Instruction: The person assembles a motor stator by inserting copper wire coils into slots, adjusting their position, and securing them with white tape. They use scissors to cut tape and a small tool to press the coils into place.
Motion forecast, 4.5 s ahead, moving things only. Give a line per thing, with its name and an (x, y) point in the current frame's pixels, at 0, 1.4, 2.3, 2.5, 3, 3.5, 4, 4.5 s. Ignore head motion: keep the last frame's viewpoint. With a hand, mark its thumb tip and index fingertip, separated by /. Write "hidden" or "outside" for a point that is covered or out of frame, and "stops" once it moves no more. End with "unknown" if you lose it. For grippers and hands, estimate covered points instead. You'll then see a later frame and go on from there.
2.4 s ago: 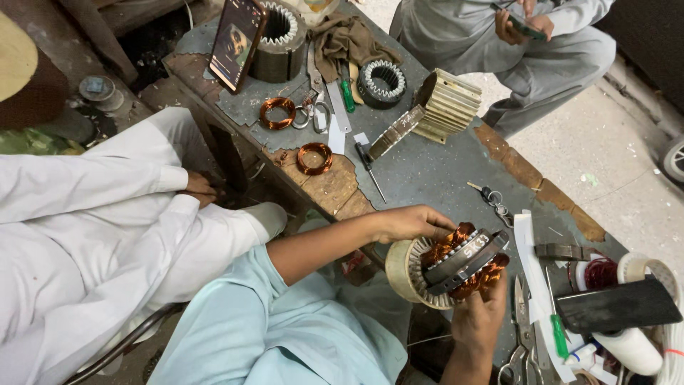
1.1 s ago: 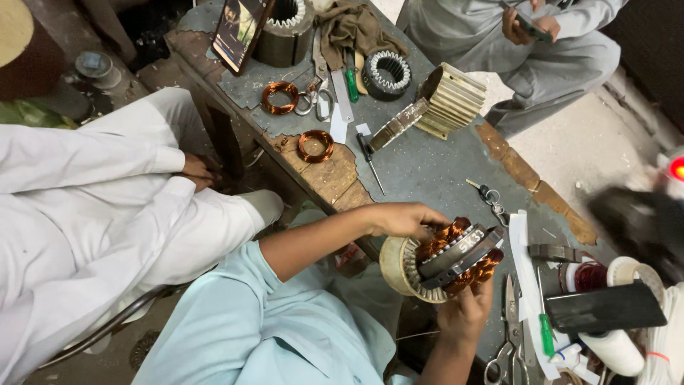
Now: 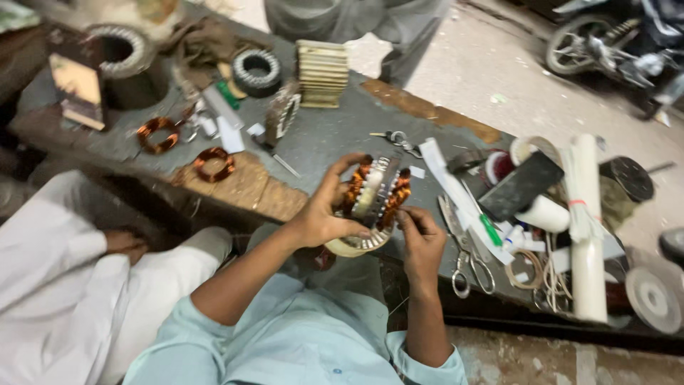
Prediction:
motor stator with copper windings: (376, 194) (239, 203) (176, 247) (185, 240) (254, 244) (345, 208) (367, 194) (363, 207)
empty cream plastic spool: (355, 237) (302, 282) (322, 119) stops
bunch of keys: (398, 139) (398, 139) (398, 139) (398, 139) (391, 144) (428, 165) stops
left hand: (369, 236)/(361, 154) (245, 250)/(195, 179) (179, 292)/(115, 231) (192, 283)/(136, 222) (265, 283)/(235, 212) (350, 247)/(341, 170) (379, 232)/(403, 205) (325, 239)/(322, 181)
right hand: (403, 214)/(401, 210) (290, 280)/(286, 260) unknown

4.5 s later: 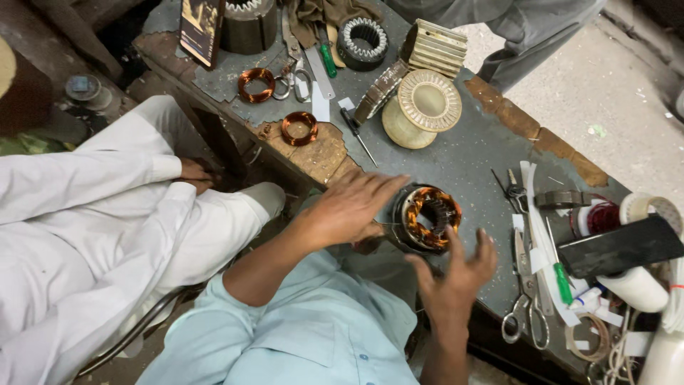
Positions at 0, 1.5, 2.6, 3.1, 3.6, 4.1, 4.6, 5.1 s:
left hand: (386, 235)/(404, 177) (254, 334)/(242, 337) (368, 261)/(377, 260) (372, 255)/(381, 238) (313, 298)/(330, 302) (260, 313)/(274, 315) (399, 253)/(418, 269) (397, 231)/(400, 224)
right hand: (417, 257)/(451, 234) (443, 374)/(430, 375) (466, 194)/(466, 191) (383, 220)/(381, 211) (340, 303)/(341, 279) (422, 341)/(430, 346) (340, 336)/(339, 337) (416, 234)/(418, 224)

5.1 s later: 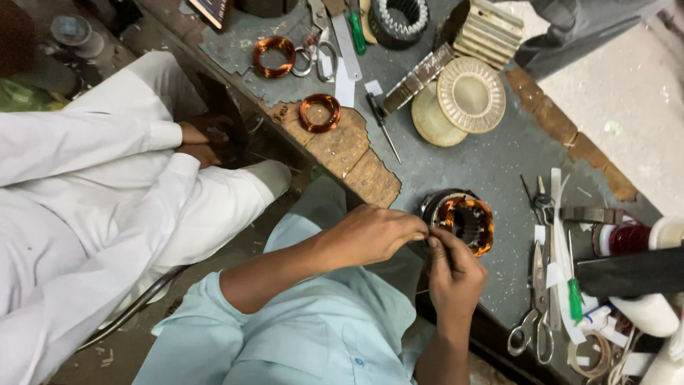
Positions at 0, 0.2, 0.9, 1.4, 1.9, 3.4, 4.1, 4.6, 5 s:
left hand: (417, 238)/(420, 230) (433, 223)/(435, 215) (431, 237)/(430, 229) (433, 229)/(432, 219) (432, 248)/(434, 238) (432, 236)/(443, 225) (436, 219)/(447, 220) (446, 223)/(464, 214) (427, 220)/(437, 214)
right hand: (435, 241)/(438, 231) (443, 238)/(443, 230) (443, 241)/(438, 231) (440, 240)/(439, 231) (437, 239)/(435, 231) (469, 252)/(458, 242) (483, 254)/(480, 250) stops

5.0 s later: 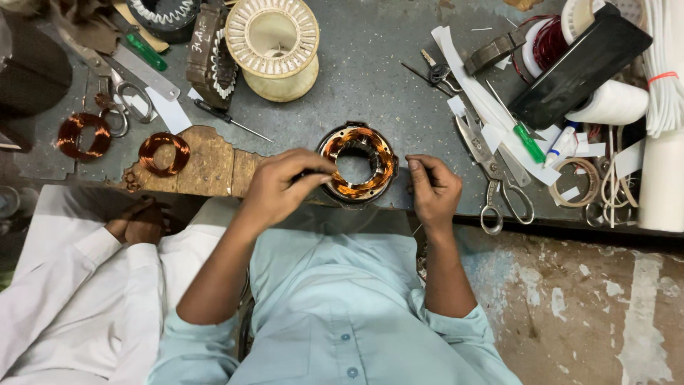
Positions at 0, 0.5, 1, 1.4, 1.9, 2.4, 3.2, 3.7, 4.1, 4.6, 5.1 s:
left hand: (326, 179)/(330, 167) (320, 169)/(336, 150) (336, 175)/(344, 158) (331, 161)/(349, 147) (337, 158)/(345, 149) (326, 168)/(337, 158) (327, 177)/(326, 155) (324, 176)/(345, 171) (337, 179)/(349, 167) (361, 146)/(377, 135) (365, 138)/(383, 129)
right hand: (414, 163)/(411, 159) (361, 191)/(366, 181) (353, 182)/(358, 176) (352, 183)/(356, 175) (348, 181)/(352, 171) (352, 187)/(356, 180) (347, 177)/(350, 170) (390, 185)/(392, 176) (339, 201)/(357, 179) (408, 163)/(411, 152) (392, 147)/(391, 149)

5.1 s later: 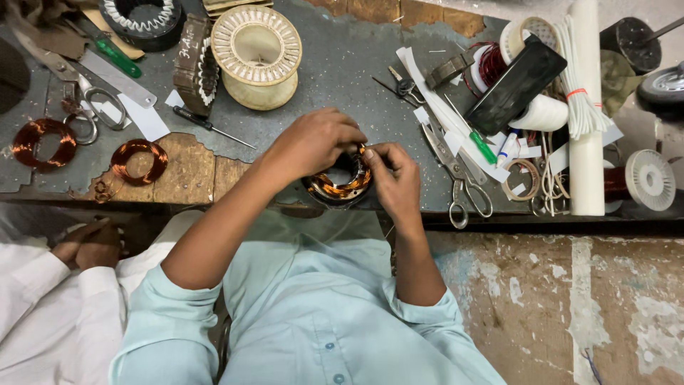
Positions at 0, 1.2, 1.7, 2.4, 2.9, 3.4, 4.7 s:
motor stator with copper windings: (338, 171) (336, 165) (336, 165) (342, 162) stops
left hand: (344, 143)/(360, 135) (347, 188)/(350, 179) (344, 186)/(349, 174) (358, 189)/(354, 181) (357, 178)/(356, 169) (364, 180)/(359, 172) (368, 176)/(361, 167)
right hand: (369, 152)/(368, 154) (364, 186)/(361, 171) (359, 188)/(361, 177) (372, 179)/(370, 171) (371, 182)/(368, 170) (375, 176)/(373, 165) (383, 173)/(380, 163)

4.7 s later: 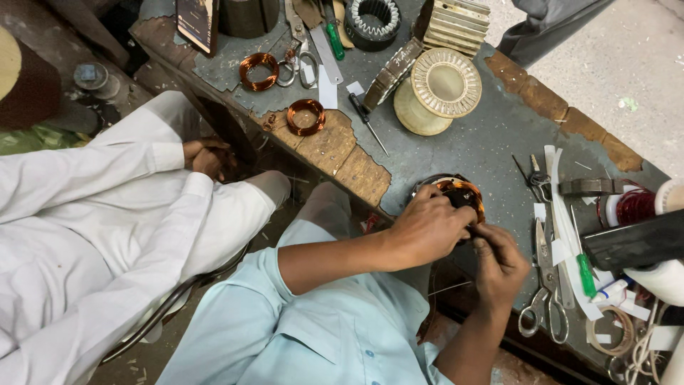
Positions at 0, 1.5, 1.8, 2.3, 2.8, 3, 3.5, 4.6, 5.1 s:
left hand: (468, 232)/(466, 221) (445, 224)/(459, 205) (406, 219)/(405, 196) (415, 213)/(424, 212) (416, 197)/(433, 192) (409, 194)/(433, 189) (406, 196)/(433, 199) (460, 192)/(496, 174) (462, 195)/(484, 180)
right hand: (476, 239)/(480, 229) (474, 251)/(481, 243) (466, 248)/(472, 243) (473, 257)/(475, 253) (464, 253)/(468, 250) (463, 252)/(468, 250) (461, 250)/(466, 246) stops

